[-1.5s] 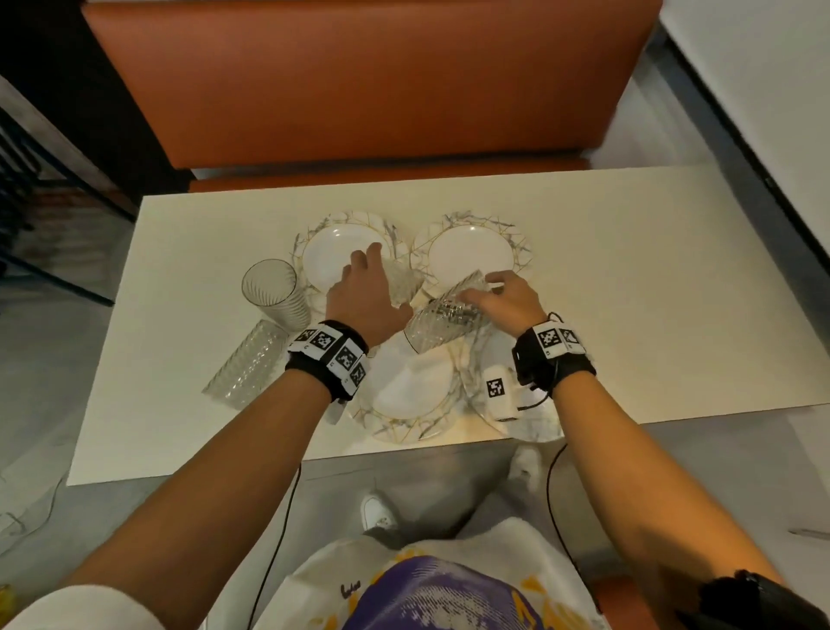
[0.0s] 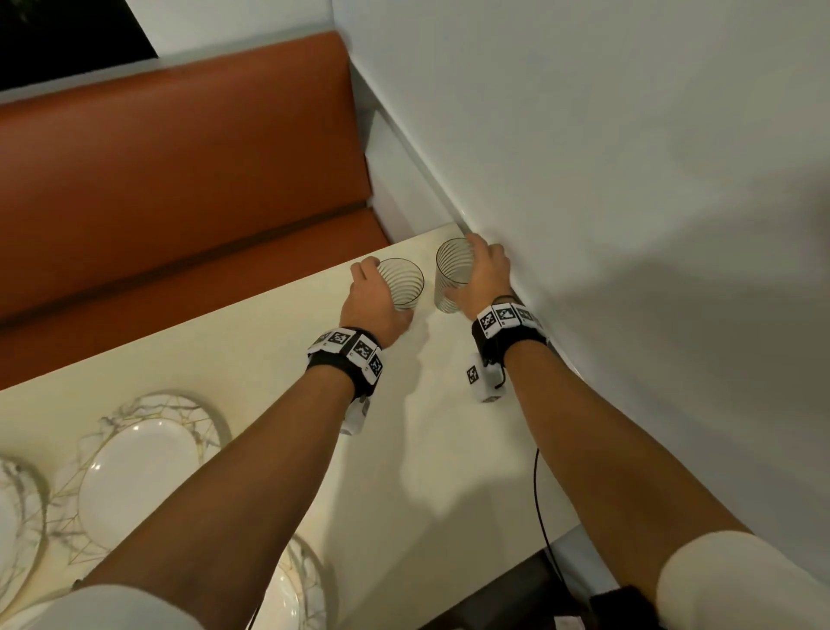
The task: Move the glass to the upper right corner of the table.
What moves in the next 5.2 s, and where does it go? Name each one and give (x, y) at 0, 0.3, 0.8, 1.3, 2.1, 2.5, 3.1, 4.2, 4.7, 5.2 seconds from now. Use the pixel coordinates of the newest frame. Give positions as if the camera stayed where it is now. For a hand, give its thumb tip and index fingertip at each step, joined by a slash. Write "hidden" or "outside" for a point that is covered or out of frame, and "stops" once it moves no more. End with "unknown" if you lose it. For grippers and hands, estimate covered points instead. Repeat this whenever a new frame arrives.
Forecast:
ribbed clear glass: outside outside outside outside outside outside outside (89, 537) (402, 381) (427, 330)
ribbed clear glass: outside outside outside outside outside outside outside (218, 460) (460, 363) (468, 315)
left hand: (413, 316)/(377, 269) (422, 310)/(382, 258) (392, 334)/(353, 277) (169, 506)/(172, 489) outside outside outside (95, 548)/(33, 488) (428, 395)/(380, 341) (453, 353)/(399, 313)
right hand: (444, 291)/(471, 239) (440, 290)/(469, 235) (449, 293)/(475, 241) (231, 448)/(217, 439) outside outside outside (168, 525)/(171, 447) (447, 390)/(473, 334) (462, 340)/(489, 289)

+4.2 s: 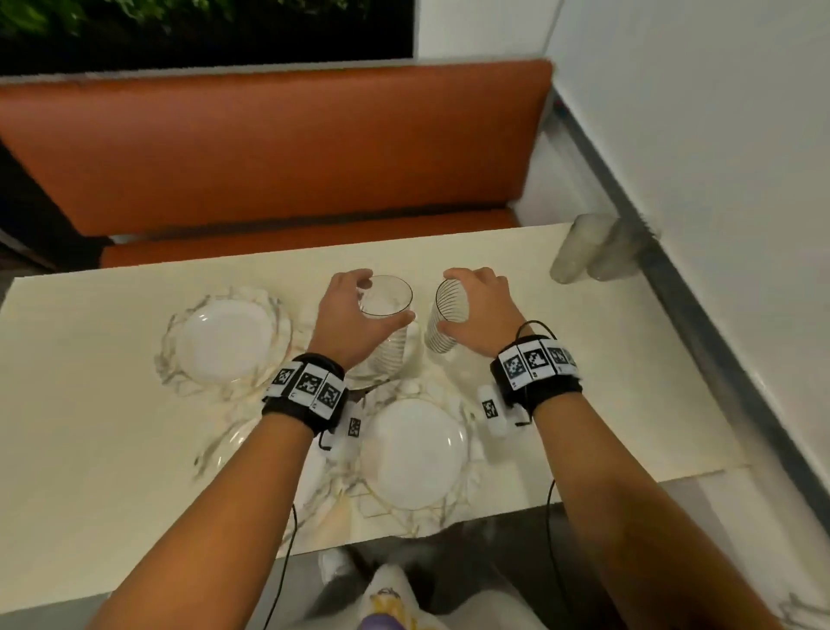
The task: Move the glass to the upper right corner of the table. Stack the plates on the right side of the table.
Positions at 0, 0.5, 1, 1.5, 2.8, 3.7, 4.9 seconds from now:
ribbed clear glass: (386, 318) (582, 301) (596, 277) (595, 272) (596, 284) stops
ribbed clear glass: (447, 313) (620, 312) (631, 278) (638, 271) (625, 290) stops
marble-rimmed white plate: (363, 348) (363, 348) (363, 348) (363, 348) (363, 348) (363, 297) (334, 353)
left hand: (411, 313)/(370, 273) (612, 310)/(574, 267) (626, 294)/(584, 256) (635, 291)/(584, 254) (298, 379)/(301, 372) (275, 326)/(277, 334) (261, 351)/(266, 347)
right hand: (441, 323)/(450, 277) (621, 317)/(647, 282) (634, 287)/(662, 255) (636, 289)/(668, 245) (408, 350)/(429, 329) (423, 259)/(418, 261) (457, 425)/(479, 403)

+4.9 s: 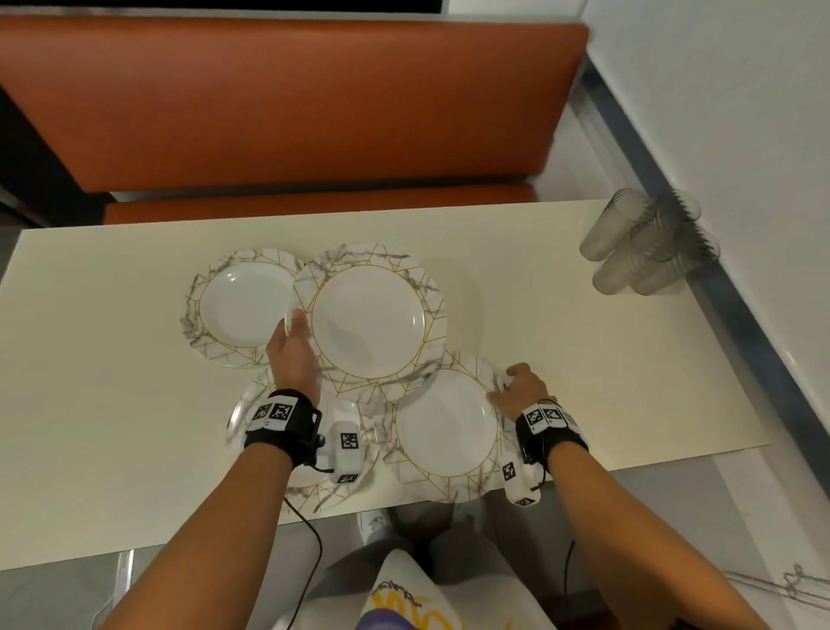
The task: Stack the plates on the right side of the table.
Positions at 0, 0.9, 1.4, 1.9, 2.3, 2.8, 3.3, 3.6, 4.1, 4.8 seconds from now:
marble-rimmed white plate: (368, 321) (351, 291) hidden hidden hidden hidden (172, 347) hidden hidden hidden
marble-rimmed white plate: (446, 423) (477, 346) (398, 326) (384, 320) (294, 336) (198, 387) (165, 346) (205, 348) hidden hidden
marble-rimmed white plate: (307, 442) (307, 442) (307, 442) (307, 442) (307, 442) (308, 434) (352, 371) (356, 330) (282, 351) (218, 357)
left hand: (300, 314)/(302, 311) (279, 281)/(271, 284) (311, 307)/(309, 308) (325, 320)/(313, 297) (222, 343)/(198, 329) (110, 415)/(84, 401) (68, 369)/(43, 351) (117, 358)/(101, 341) (177, 369)/(173, 352) (145, 378)/(103, 374)
right hand: (488, 397)/(509, 377) (528, 311)/(528, 314) (465, 309)/(468, 294) (459, 303)/(455, 291) (388, 312)/(381, 323) (342, 384)/(350, 367) (389, 311)/(390, 320) (410, 279)/(403, 289) (355, 308)/(353, 295) (295, 300)/(294, 297)

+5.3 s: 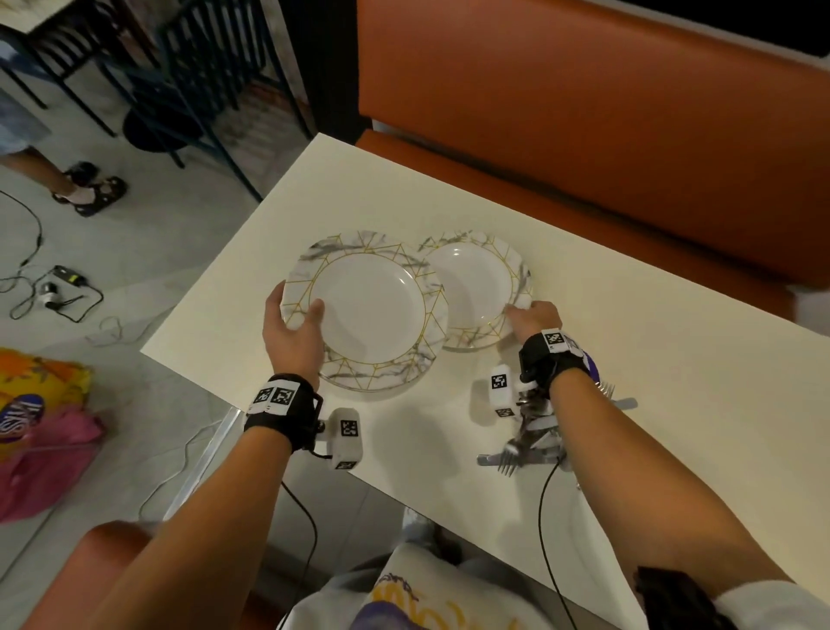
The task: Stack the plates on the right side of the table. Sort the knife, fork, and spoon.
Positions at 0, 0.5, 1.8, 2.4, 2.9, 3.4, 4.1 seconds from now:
marble-rimmed white plate: (367, 309) (387, 312) hidden hidden hidden hidden hidden
marble-rimmed white plate: (469, 287) (575, 307) (591, 421) (789, 573) outside outside outside
left hand: (317, 303)/(290, 283) (342, 297)/(319, 270) (520, 366)/(500, 338) (720, 498)/(692, 462) (815, 537)/(775, 494) outside/(808, 503) (583, 415)/(583, 413)
right hand: (505, 306)/(525, 313) (652, 282)/(643, 275) (638, 422)/(671, 399) (825, 610)/outside outside outside (636, 438)/(625, 431)

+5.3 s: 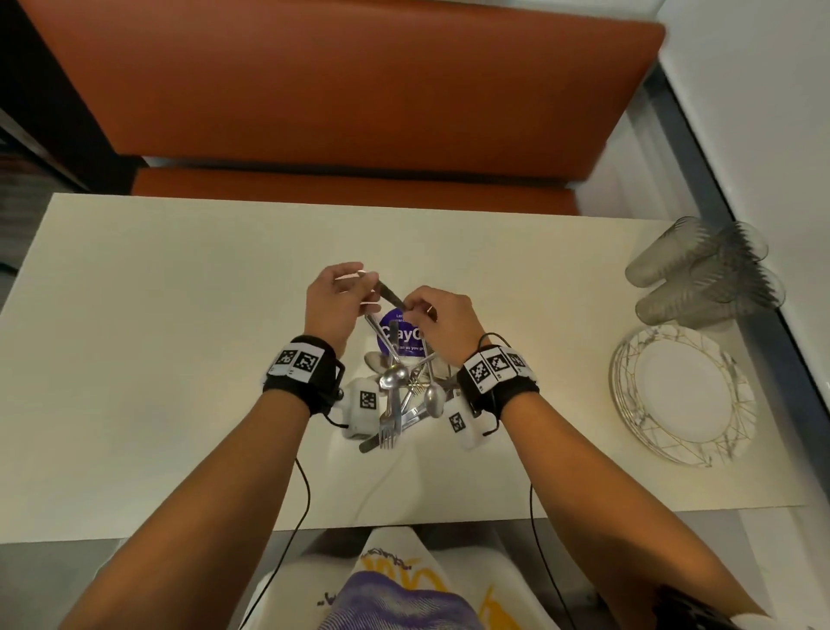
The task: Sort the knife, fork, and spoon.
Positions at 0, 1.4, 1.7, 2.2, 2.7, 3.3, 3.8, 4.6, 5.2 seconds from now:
steel table knife: (385, 292) (331, 359) (333, 362) (333, 359) (365, 337) (398, 331) (405, 330) (363, 352) (338, 362)
steel table knife: hidden (439, 391) (439, 391) (437, 386) (420, 348) (417, 311) (413, 315) hidden hidden
steel table knife: hidden hidden hidden hidden hidden hidden hidden (412, 420) (390, 422)
steel spoon: hidden (415, 366) (415, 366) (415, 366) (410, 333) hidden hidden (414, 331) (414, 331)
left hand: (370, 279)/(364, 274) (331, 335)/(349, 337) (334, 338)/(351, 341) (332, 359)/(345, 340) (365, 339)/(382, 332) (400, 306)/(421, 307) (413, 306)/(438, 308) (357, 373)/(361, 382) (335, 383)/(340, 391)
right hand: (408, 313)/(405, 311) (398, 415)/(407, 423) (387, 414)/(403, 408) (402, 413)/(412, 425) (434, 360)/(431, 361) (426, 263)/(424, 266) (434, 262)/(435, 258) (416, 394)/(402, 400) (396, 412)/(394, 416)

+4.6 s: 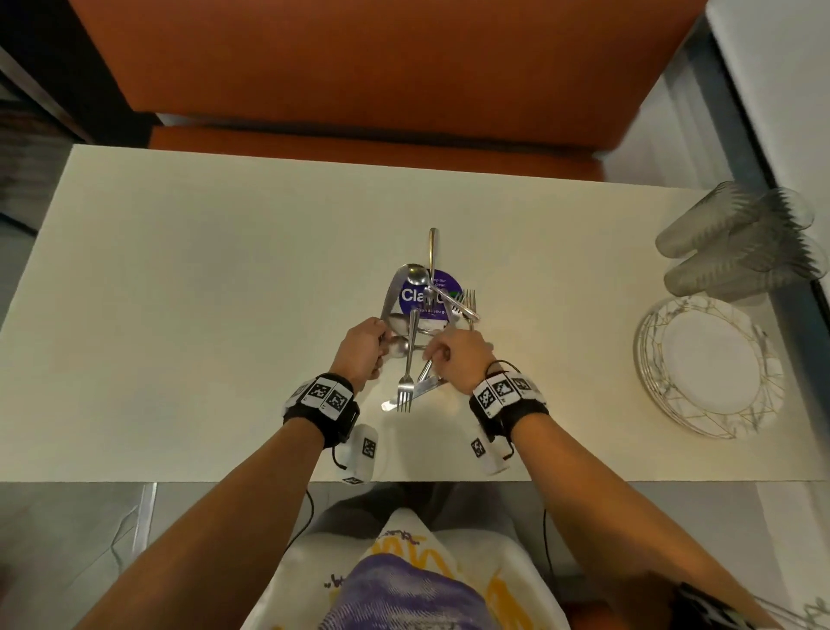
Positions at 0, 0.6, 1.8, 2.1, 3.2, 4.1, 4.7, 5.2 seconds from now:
steel table knife: (386, 312) (361, 321) (337, 294) (335, 299) (392, 295) (402, 301) (363, 325) (352, 329)
steel table knife: (434, 381) (412, 382) (406, 353) (396, 367) (401, 286) (407, 291) hidden hidden
steel fork: (409, 365) (409, 365) (403, 305) (378, 310) stops
left hand: (382, 332)/(386, 340) (359, 341)/(365, 347) (333, 309)/(349, 319) (330, 314)/(347, 323) (395, 299)/(412, 309) (398, 313)/(410, 327) (360, 345)/(364, 351) (360, 347)/(364, 356)
right hand: (439, 356)/(425, 360) (418, 373)/(416, 376) (398, 329)/(396, 335) (385, 352)/(386, 359) (406, 272)/(414, 266) (425, 258)/(423, 252) (433, 383)/(422, 374) (430, 385)/(418, 383)

